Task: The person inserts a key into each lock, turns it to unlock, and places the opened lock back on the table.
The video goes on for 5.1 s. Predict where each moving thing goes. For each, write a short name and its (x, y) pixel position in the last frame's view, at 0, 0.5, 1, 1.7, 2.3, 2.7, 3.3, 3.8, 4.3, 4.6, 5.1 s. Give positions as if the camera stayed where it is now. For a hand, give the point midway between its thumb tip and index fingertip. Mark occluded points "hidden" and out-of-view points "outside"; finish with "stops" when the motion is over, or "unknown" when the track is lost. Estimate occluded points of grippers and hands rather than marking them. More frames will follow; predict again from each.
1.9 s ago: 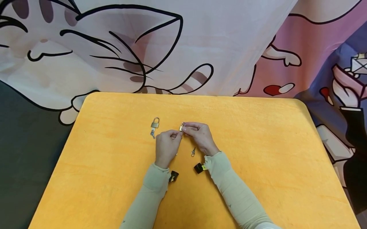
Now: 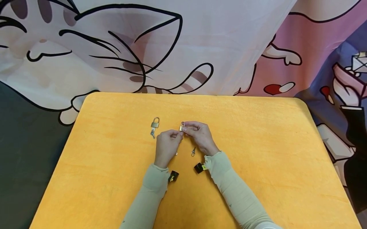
small brass padlock: (182, 127) (182, 127) (181, 128) (172, 123) (168, 124) stops
left hand: (182, 134) (182, 134) (180, 134) (168, 130) (167, 129) (170, 132) (174, 143) (174, 151) (175, 156) stops
right hand: (182, 126) (182, 127) (181, 127) (173, 120) (168, 123) (167, 125) (169, 125) (177, 123) (184, 124) (183, 126) (182, 129)

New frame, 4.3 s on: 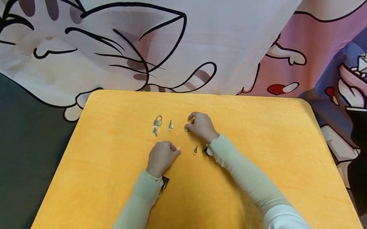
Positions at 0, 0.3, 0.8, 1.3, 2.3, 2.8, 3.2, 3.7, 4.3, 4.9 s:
small silver key: (179, 149) (178, 148) (180, 149) (176, 140) (185, 130) stops
left hand: (177, 154) (177, 154) (178, 153) (176, 143) (184, 132) (185, 132) (185, 132) (185, 136) stops

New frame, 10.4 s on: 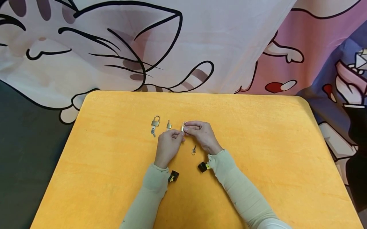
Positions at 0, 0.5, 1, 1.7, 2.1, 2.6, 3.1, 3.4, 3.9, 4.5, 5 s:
small brass padlock: (183, 128) (184, 128) (183, 128) (183, 128) (183, 128) (183, 128) (183, 128) (182, 128) (182, 128) (178, 128) (175, 127)
left hand: (184, 134) (183, 133) (183, 134) (182, 134) (182, 134) (183, 134) (183, 135) (183, 135) (182, 134) (177, 134) (174, 134)
right hand: (184, 127) (184, 127) (183, 127) (183, 127) (183, 127) (183, 127) (183, 127) (183, 127) (183, 128) (178, 128) (175, 129)

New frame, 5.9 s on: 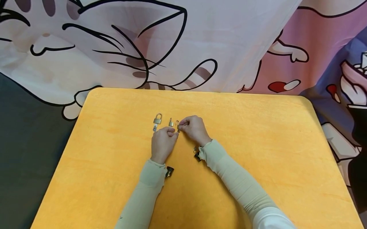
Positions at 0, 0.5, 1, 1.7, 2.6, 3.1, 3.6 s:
small key with ring: (196, 149) (196, 149) (196, 149) (197, 146) (196, 139) (195, 134) (196, 133)
left hand: (176, 133) (177, 133) (182, 135) (197, 149) (194, 142) (194, 138) (194, 137)
right hand: (178, 127) (181, 126) (190, 113) (203, 122) (199, 128) (198, 124) (196, 125)

